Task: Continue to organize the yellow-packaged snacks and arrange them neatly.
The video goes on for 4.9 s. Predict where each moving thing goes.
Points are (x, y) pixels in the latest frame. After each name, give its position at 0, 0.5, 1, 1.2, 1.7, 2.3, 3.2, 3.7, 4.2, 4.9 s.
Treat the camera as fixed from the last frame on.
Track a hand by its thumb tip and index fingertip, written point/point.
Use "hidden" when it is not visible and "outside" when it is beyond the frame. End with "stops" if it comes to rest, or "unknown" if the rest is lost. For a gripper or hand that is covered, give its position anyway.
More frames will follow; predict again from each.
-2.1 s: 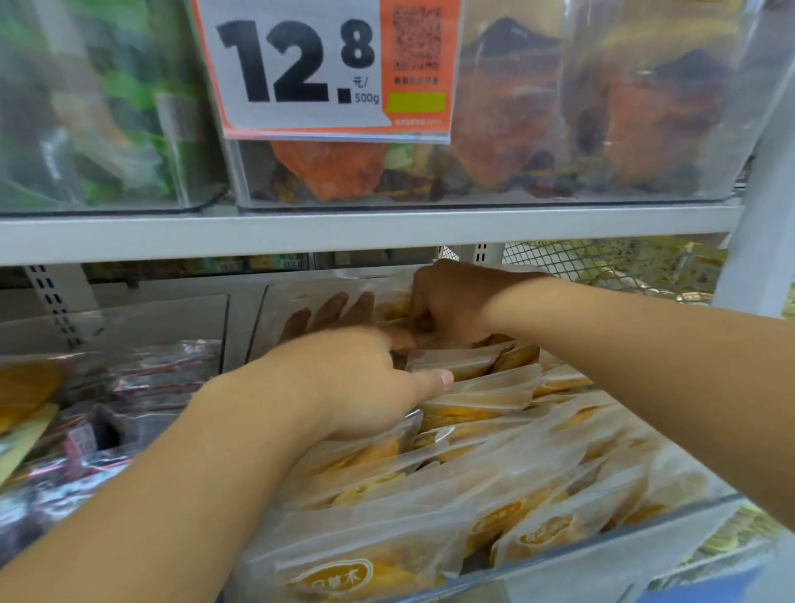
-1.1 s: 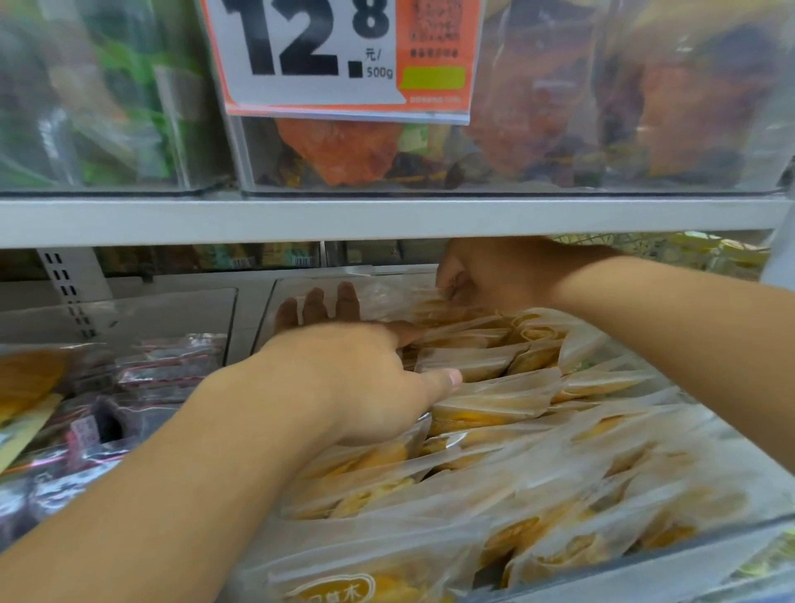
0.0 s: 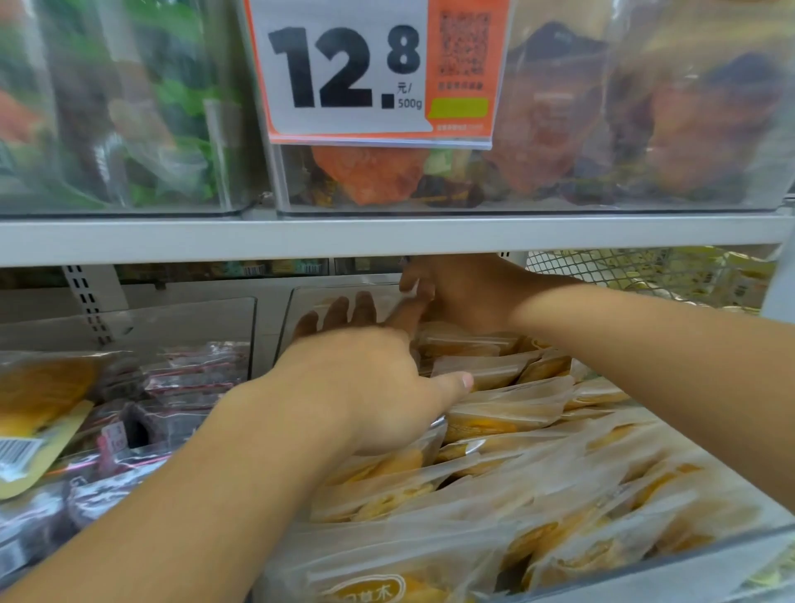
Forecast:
translucent dried mango pouch: (391, 305) (371, 319) (355, 313) (350, 315) (318, 316) (337, 312) stops
left hand: (480, 370)/(423, 305) (431, 360)/(322, 279) (438, 366)/(333, 389) (439, 368)/(357, 391) (426, 409)/(360, 347) (455, 397)/(366, 337) (499, 376)/(446, 334) (497, 372)/(436, 326) (497, 376)/(450, 321) (498, 376)/(448, 332)
right hand: (410, 314)/(404, 293) (372, 301)/(362, 299) (378, 317)/(379, 303) (380, 318)/(370, 322) (338, 342)/(347, 354) (353, 327)/(346, 325) (466, 328)/(433, 253) (465, 293)/(459, 291) (437, 274)/(420, 281) (475, 301)/(478, 309)

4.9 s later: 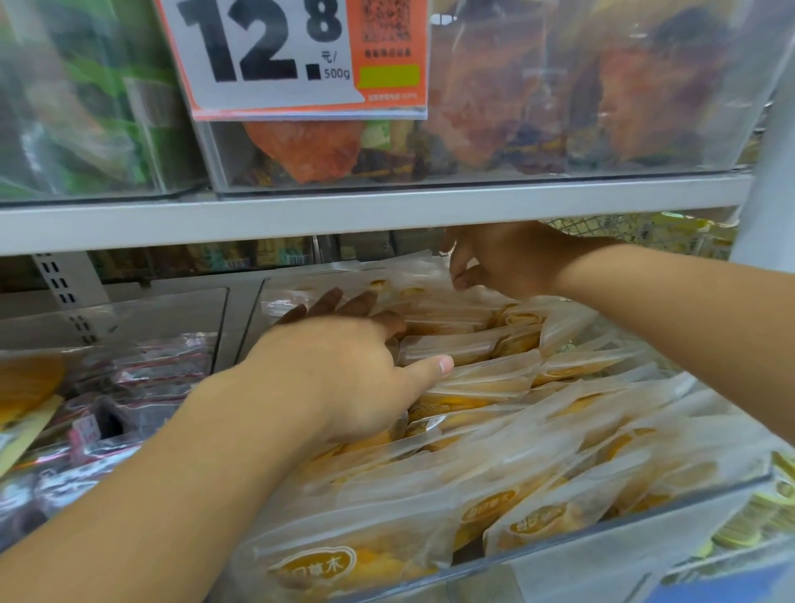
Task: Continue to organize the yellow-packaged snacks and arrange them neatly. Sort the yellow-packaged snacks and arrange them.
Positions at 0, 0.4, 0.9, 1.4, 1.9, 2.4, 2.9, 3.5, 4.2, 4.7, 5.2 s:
yellow dried mango packets: outside outside outside outside outside outside outside outside outside outside (62, 437)
left hand: (461, 352)/(418, 313) (459, 354)/(422, 293) (459, 353)/(420, 322) (458, 355)/(419, 336) (490, 395)/(426, 347) (453, 393)/(395, 311) (431, 371)/(404, 317) outside outside unknown
right hand: (449, 282)/(452, 289) (454, 289)/(455, 287) (419, 294)/(403, 305) (432, 299)/(434, 316) (445, 373)/(442, 348) (442, 363)/(467, 320) (444, 384)/(449, 360) outside outside unknown

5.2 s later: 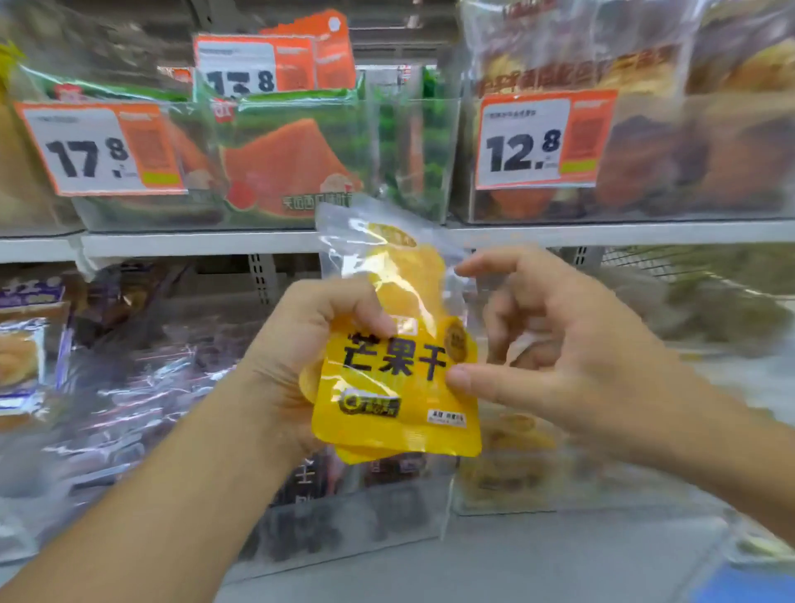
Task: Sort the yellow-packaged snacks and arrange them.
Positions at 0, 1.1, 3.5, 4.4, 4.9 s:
yellow dried mango packets: (395, 342) (640, 328) (631, 328) (594, 345) (575, 358)
left hand: (408, 342)/(406, 327) (584, 342)/(625, 321) (605, 378)/(570, 335) (601, 385)/(557, 316) (588, 384)/(560, 316)
right hand: (451, 408)/(442, 272) (658, 350)/(659, 330) (677, 349)/(638, 326) (601, 361)/(582, 331) (591, 377)/(572, 366)

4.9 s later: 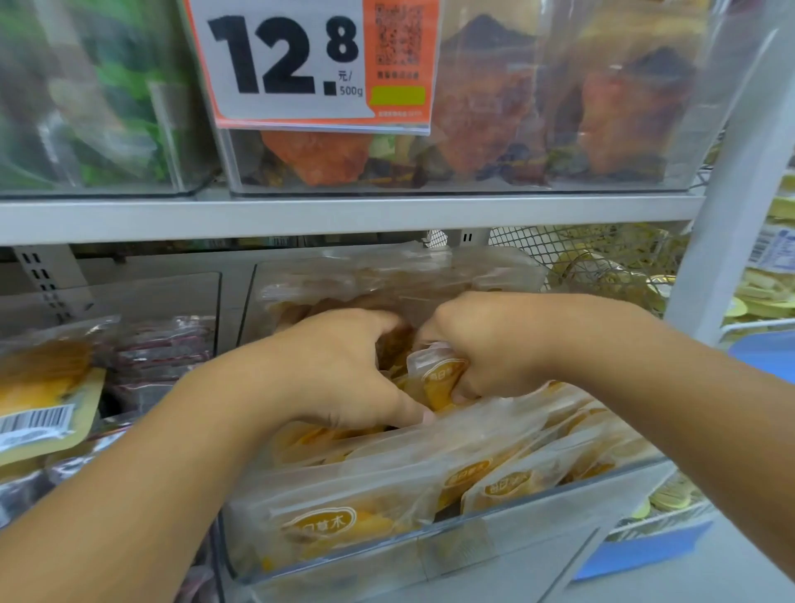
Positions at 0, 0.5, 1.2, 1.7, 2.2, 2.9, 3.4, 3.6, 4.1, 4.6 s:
yellow dried mango packets: (435, 375) (431, 379) (454, 364) (449, 348) (436, 379) (447, 363) (447, 368) (439, 381) (436, 386) hidden
left hand: (442, 419)/(422, 317) (380, 403)/(409, 360) (412, 370)/(386, 378) (419, 343)/(393, 367) (455, 359)/(439, 372) (421, 363)/(404, 371) (430, 384)/(416, 384) (426, 386)/(407, 378) (442, 359)/(400, 372) (527, 409)/(444, 383)
right hand: (454, 398)/(432, 385) (465, 392)/(438, 374) (469, 348)/(504, 358) (463, 335)/(502, 296) (445, 354)/(447, 340) (486, 328)/(471, 333) (432, 341)/(433, 341) (423, 350)/(428, 351) (542, 528)/(449, 408) (470, 460)/(454, 411)

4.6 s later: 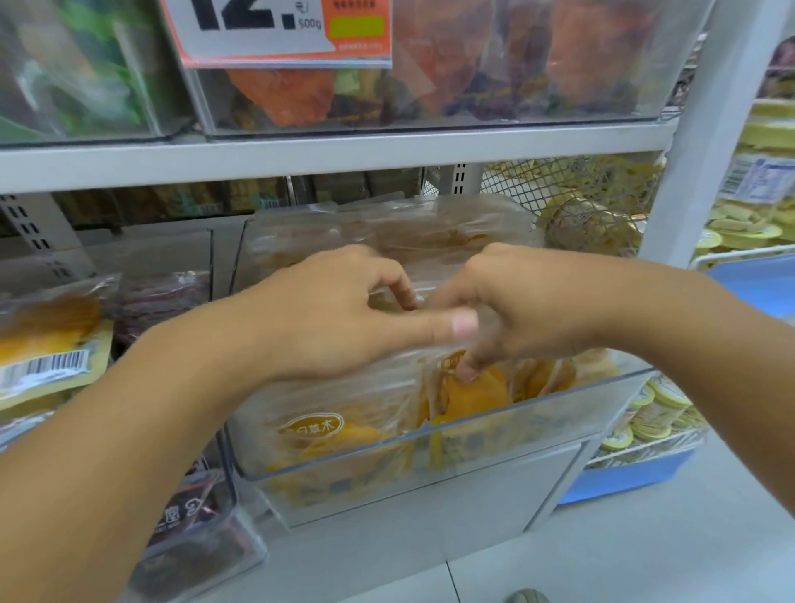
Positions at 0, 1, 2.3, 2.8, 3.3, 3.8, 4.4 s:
yellow dried mango packet with barcode: (52, 341) (52, 341) (52, 341) (52, 341) (52, 341) (52, 341) outside
left hand: (487, 322)/(424, 316) (445, 340)/(373, 344) (420, 304)/(368, 317) (406, 280)/(358, 307) (431, 349)/(371, 316) (80, 295)/(69, 307) outside
right hand: (448, 382)/(434, 342) (438, 294)/(477, 308) (445, 269)/(465, 268) (443, 326)/(454, 313) (464, 341)/(473, 314) (50, 414)/(64, 329) outside

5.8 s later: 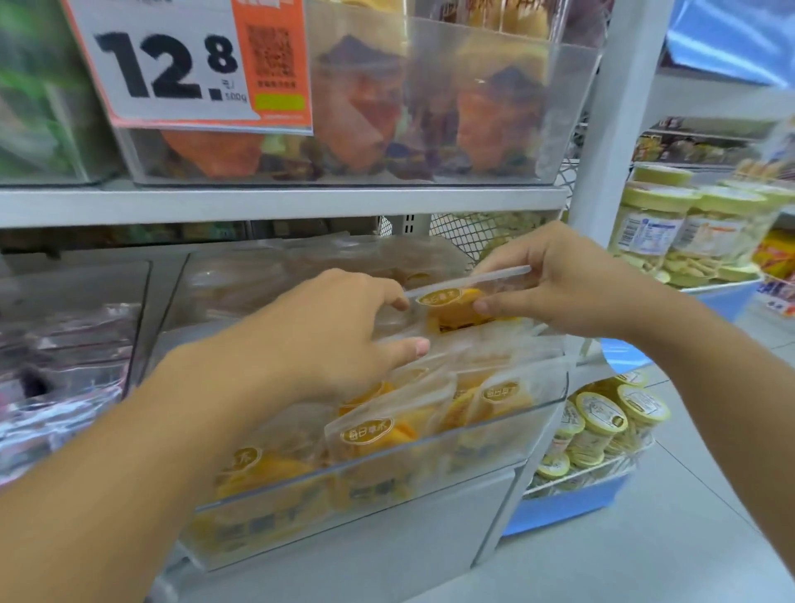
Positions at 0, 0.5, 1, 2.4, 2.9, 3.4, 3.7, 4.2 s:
yellow dried mango packet with barcode: (460, 302) (438, 320) (438, 336) hidden hidden hidden hidden hidden
clear plastic bin of mango packets: (366, 392) (366, 392) (366, 392) (368, 370) (373, 373) (380, 424) (382, 432) (382, 432)
left hand: (433, 341)/(414, 304) (454, 315)/(372, 331) (438, 317)/(406, 307) (281, 469)/(296, 452) (325, 477)/(283, 475) outside (481, 319)/(435, 275) (433, 306)/(406, 322)
right hand: (470, 304)/(461, 297) (450, 325)/(442, 324) (449, 332)/(462, 334) (416, 448)/(426, 456) (427, 427)/(432, 430) (463, 561)/(480, 526) (480, 297)/(467, 261) (463, 298)/(453, 288)

